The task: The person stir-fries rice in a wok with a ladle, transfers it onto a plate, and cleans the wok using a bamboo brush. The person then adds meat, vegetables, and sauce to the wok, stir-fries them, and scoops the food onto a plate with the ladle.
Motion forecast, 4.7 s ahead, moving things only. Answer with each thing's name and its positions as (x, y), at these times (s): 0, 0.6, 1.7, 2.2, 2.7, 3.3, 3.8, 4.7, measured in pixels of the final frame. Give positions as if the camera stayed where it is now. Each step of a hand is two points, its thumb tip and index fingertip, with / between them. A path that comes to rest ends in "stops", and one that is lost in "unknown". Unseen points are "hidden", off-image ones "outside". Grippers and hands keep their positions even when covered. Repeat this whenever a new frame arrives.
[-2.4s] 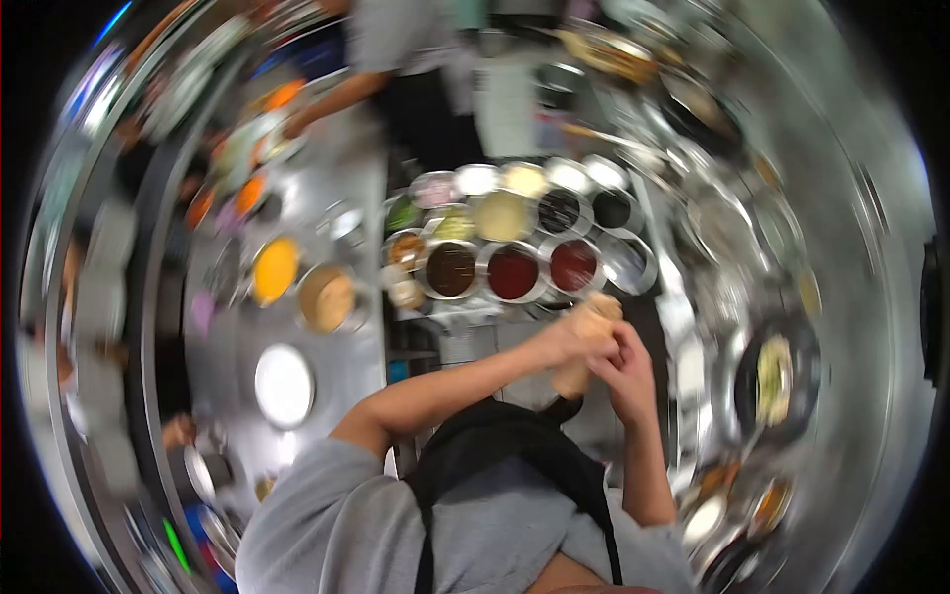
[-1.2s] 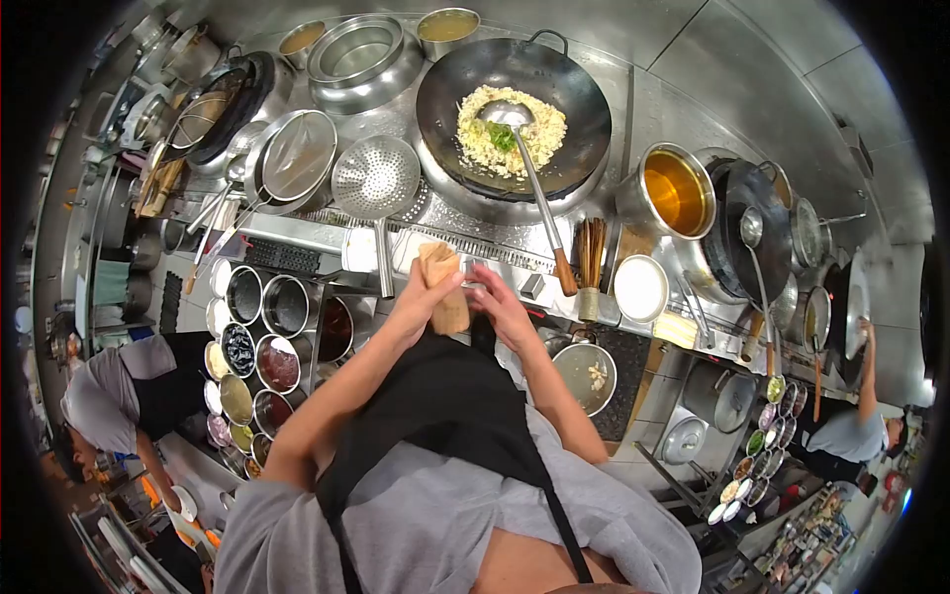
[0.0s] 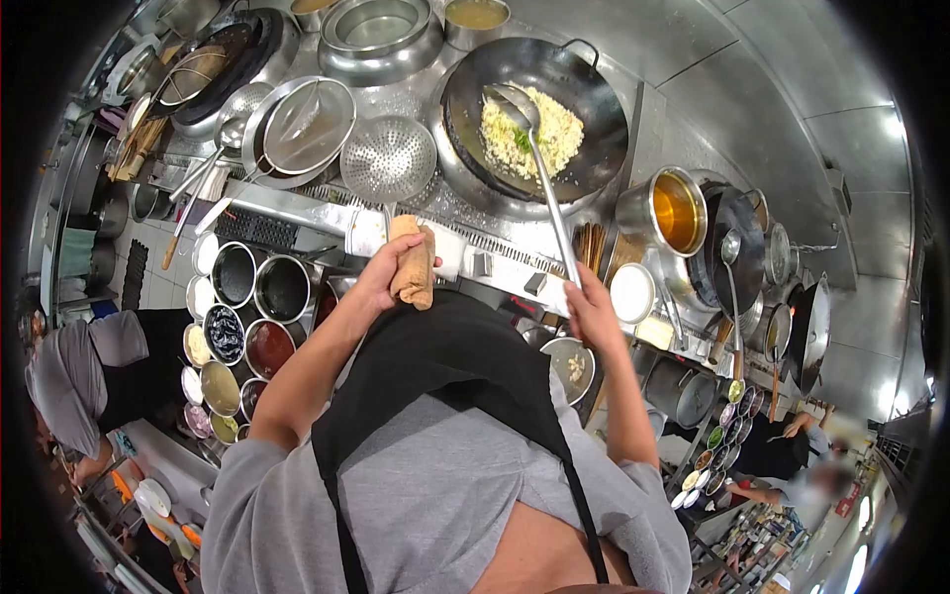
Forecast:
black wok: (534, 119) (537, 123) (533, 145) (527, 115) (546, 123) (551, 127) (550, 124) (542, 150)
steel ladle with wooden grip: (545, 178) (584, 244) (618, 195) (492, 101) (887, 359) (772, 214) (696, 188) (700, 304)
tan folded cloth: (413, 263) (508, 196) (466, 248) (503, 192) (519, 197) (518, 192) (495, 207) (512, 221)
fried rice: (533, 134) (539, 123) (566, 102) (491, 106) (550, 131) (560, 147) (595, 138) (554, 174)
left hand: (419, 237)/(429, 238) (513, 168)/(519, 180) (475, 237)/(478, 237) (509, 172)/(513, 181) (517, 209)/(515, 185) (514, 210)/(511, 188) (498, 175)/(506, 191) (518, 206)/(522, 214)
right hand: (566, 286)/(564, 268) (617, 316)/(625, 291) (625, 298)/(616, 286) (599, 148)/(599, 161) (681, 119)/(678, 131) (604, 108)/(602, 114) (635, 143)/(626, 162) (662, 139)/(661, 155)

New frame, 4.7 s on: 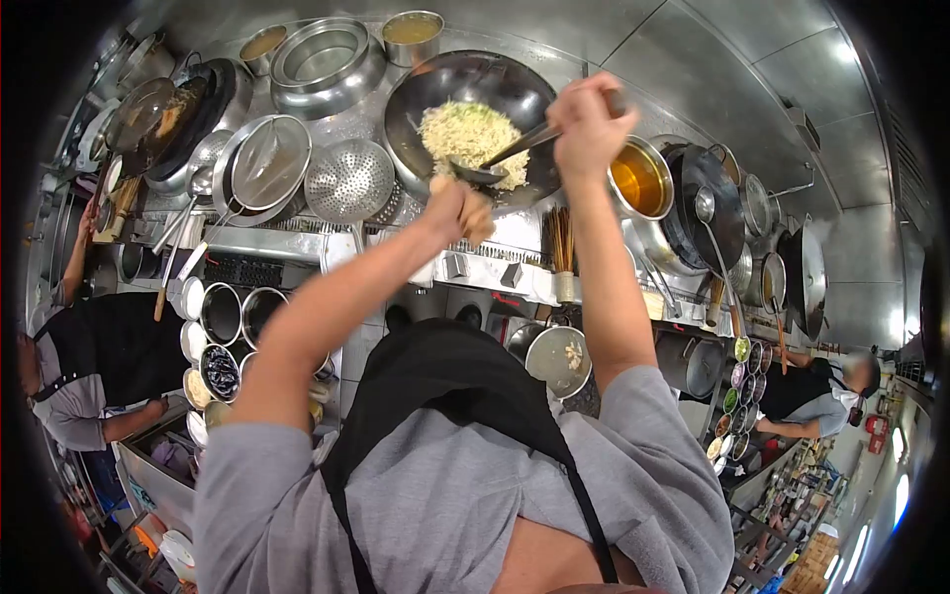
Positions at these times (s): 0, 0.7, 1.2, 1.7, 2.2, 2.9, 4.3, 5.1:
black wok: (475, 131) (480, 139) (476, 117) (484, 110) (492, 113) (488, 129) (485, 112) (481, 109)
steel ladle with wooden grip: (527, 143) (532, 83) (569, 82) (498, 104) (500, 138) (535, 135) (541, 100) (518, 66)
tan folded cloth: (468, 209) (439, 248) (458, 195) (411, 262) (441, 205) (459, 232) (461, 189) (459, 187)
fried rice: (473, 141) (484, 115) (474, 130) (474, 125) (489, 118) (490, 136) (481, 114) (483, 115)
left hand: (471, 194)/(476, 200) (440, 233)/(440, 234) (464, 183)/(466, 190) (418, 249)/(433, 238) (435, 172)/(449, 189) (466, 218)/(466, 229) (461, 175)/(466, 178) (467, 168)/(469, 181)
right hand: (574, 84)/(576, 99) (574, 17)/(588, 34) (714, 90)/(700, 116) (521, 88)/(521, 92) (558, 115)/(558, 130) (579, 98)/(583, 113) (646, 57)/(627, 73) (571, 53)/(569, 69)

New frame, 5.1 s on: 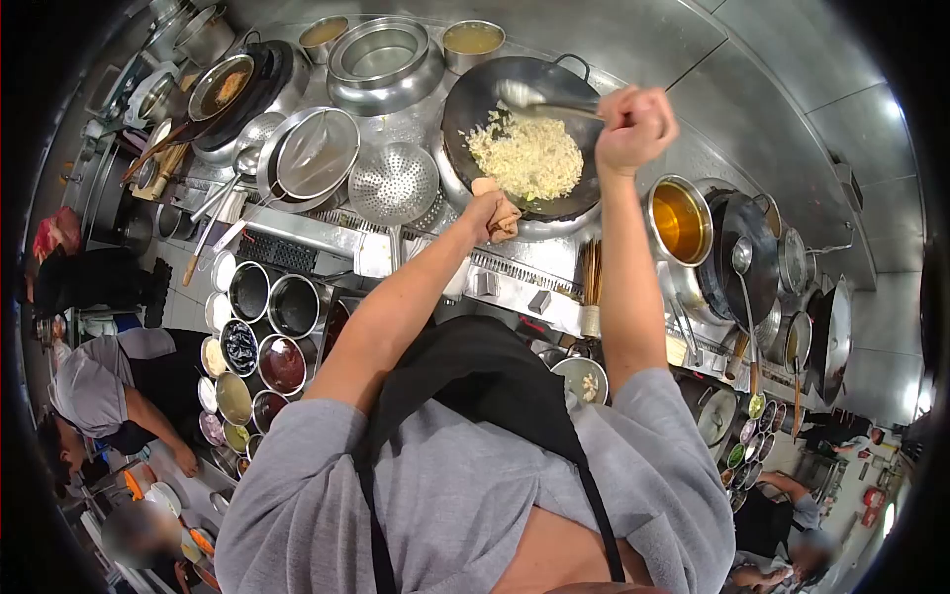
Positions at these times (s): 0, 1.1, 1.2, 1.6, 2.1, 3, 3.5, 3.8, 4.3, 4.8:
black wok: (528, 138) (526, 178) (528, 181) (526, 191) (517, 158) (533, 148) (537, 139) (534, 165) (530, 192) (530, 158)
steel ladle with wooden grip: (567, 107) (603, 175) (606, 196) (588, 158) (559, 217) (568, 217) (586, 239) (589, 245) (609, 240) (626, 212)
tan folded cloth: (499, 211) (522, 241) (520, 233) (497, 274) (490, 254) (438, 275) (505, 215) (518, 240) (481, 293) (485, 254)
fried rice: (525, 154) (527, 171) (529, 178) (533, 160) (521, 154) (531, 153) (543, 142) (537, 159) (550, 149) (539, 129)
left hand: (509, 192)/(509, 206) (519, 218)/(542, 225) (516, 207)/(540, 216) (508, 256)/(500, 257) (495, 244)/(500, 246) (449, 261)/(460, 260) (507, 186)/(520, 202) (517, 218)/(529, 224) (483, 263)/(495, 271) (487, 235)/(492, 237)
right hand: (622, 100)/(619, 116) (666, 128)/(673, 147) (689, 143)/(695, 164) (650, 87)/(652, 108) (629, 268)/(596, 252) (592, 311)/(592, 309) (620, 314)/(622, 297) (619, 307)/(622, 289) (653, 327)/(651, 304) (608, 308)/(609, 299)

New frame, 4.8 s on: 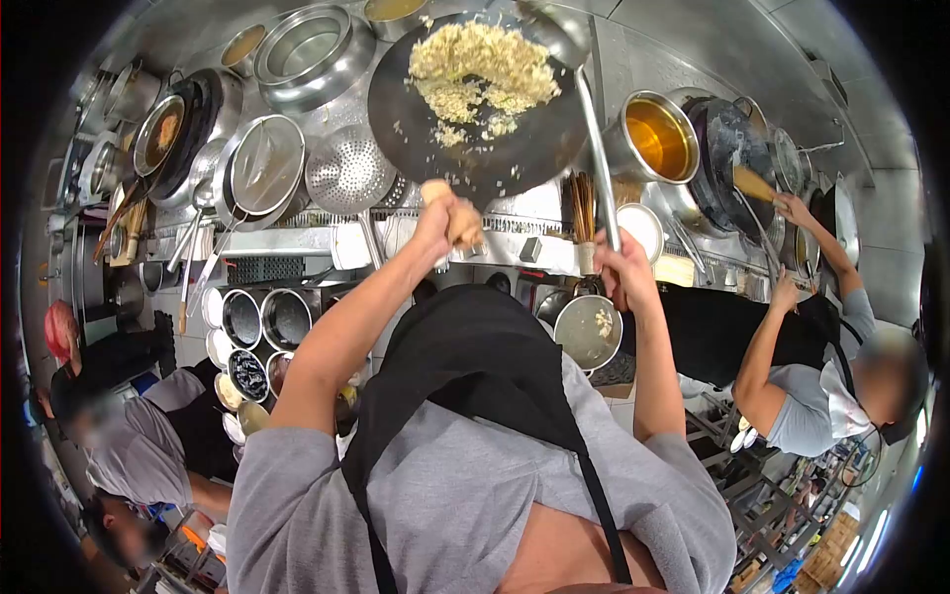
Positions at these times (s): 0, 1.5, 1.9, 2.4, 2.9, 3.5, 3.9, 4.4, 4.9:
steel ladle with wooden grip: (595, 141) (526, 193) (560, 199) (546, 165) (540, 151) (547, 142) (540, 118) (481, 140) (506, 150)
tan folded cloth: (457, 217) (428, 248) (466, 168) (456, 211) (459, 195) (457, 180) (431, 240) (471, 200) (445, 235)
fried rice: (481, 74) (489, 114) (464, 107) (483, 89) (482, 80) (461, 105) stops
left hand: (455, 197)/(461, 198) (427, 222)/(439, 224) (464, 145)/(477, 151) (454, 193)/(463, 195) (458, 182)/(465, 185) (461, 158)/(472, 173) (439, 220)/(445, 209) (433, 174)/(459, 168) (446, 205)/(463, 207)
right hand: (598, 248)/(597, 238) (586, 266)/(587, 253) (616, 279)/(618, 256) (586, 241)/(592, 215) (582, 221)/(585, 212) (543, 183)/(541, 187) (539, 155)/(545, 164) (496, 202)/(504, 184) (534, 201)/(540, 191)

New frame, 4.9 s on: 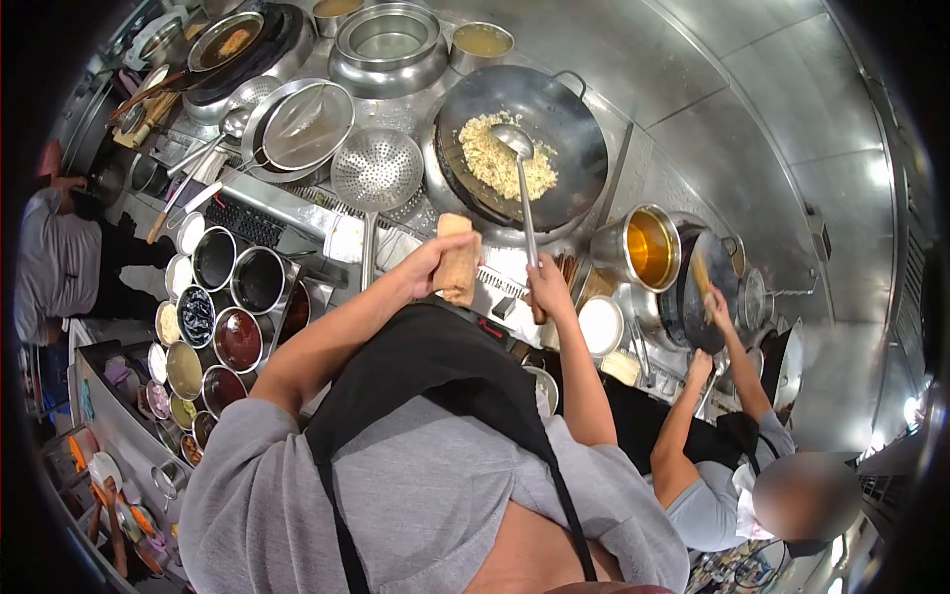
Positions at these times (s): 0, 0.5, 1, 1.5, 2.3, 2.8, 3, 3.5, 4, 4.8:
black wok: (522, 148) (523, 148) (526, 150) (524, 182) (526, 163) (531, 150) (530, 149) (530, 149) (527, 151) (501, 184)
steel ladle with wooden grip: (527, 211) (537, 219) (528, 217) (585, 276) (585, 221) (547, 223) (572, 214) (551, 225) (547, 226) (563, 229)
tan folded cloth: (456, 260) (470, 228) (491, 218) (497, 247) (458, 258) (487, 216) (465, 229) (411, 262) (485, 222) (447, 285)
fried rice: (506, 157) (515, 163) (530, 157) (531, 180) (544, 126) (521, 152) (518, 154) (524, 167) (534, 157) (540, 141)
left hand: (469, 234)/(480, 242) (466, 192)/(480, 211) (496, 195)/(495, 203) (503, 224)/(513, 234) (464, 244)/(468, 248) (494, 199)/(496, 206) (479, 216)/(485, 225) (424, 252)/(431, 254) (491, 190)/(500, 208) (453, 267)/(459, 271)
right hand: (536, 262)/(542, 256) (563, 282)/(569, 263) (533, 283)/(544, 279) (610, 341)/(610, 324) (587, 308)/(588, 303) (532, 251)/(531, 257) (556, 252)/(554, 255) (570, 284)/(576, 273) (550, 284)/(560, 267) (560, 311)/(574, 288)

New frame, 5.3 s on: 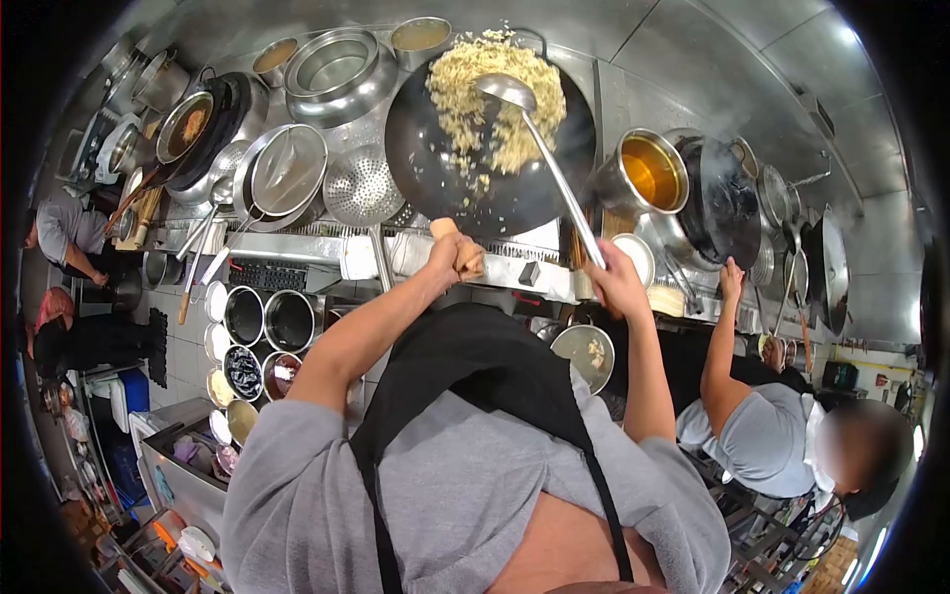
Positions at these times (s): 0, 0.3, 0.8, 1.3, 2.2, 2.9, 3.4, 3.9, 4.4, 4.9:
black wok: (490, 140) (493, 118) (491, 118) (491, 118) (491, 118) (491, 118) (491, 118) (491, 116) (486, 133) (491, 128)
steel ladle with wooden grip: (557, 174) (577, 159) (554, 161) (515, 167) (515, 167) (504, 167) (513, 200) (563, 205) (551, 177) (549, 170)
tan folded cloth: (463, 251) (477, 194) (466, 202) (450, 257) (496, 217) (424, 252) (433, 239) (480, 192) (454, 244) (456, 237)
fried rice: (496, 98) (488, 133) (483, 134) (483, 134) (483, 134) (489, 135) (484, 128) (487, 117) (499, 98) (493, 103)
left hand: (462, 233)/(469, 235) (476, 178)/(481, 180) (477, 180)/(480, 194) (463, 246)/(464, 240) (454, 190)/(470, 185) (433, 229)/(442, 234) (430, 207)/(442, 216) (478, 176)/(483, 179) (460, 235)/(464, 240) (461, 230)/(458, 237)
right hand: (587, 268)/(585, 254) (586, 221)/(588, 225) (550, 204)/(552, 207) (504, 303)/(508, 299) (519, 216)/(528, 193) (550, 234)/(553, 211) (560, 270)/(560, 269) (615, 263)/(620, 248) (579, 253)/(588, 242) (581, 245)/(585, 238)

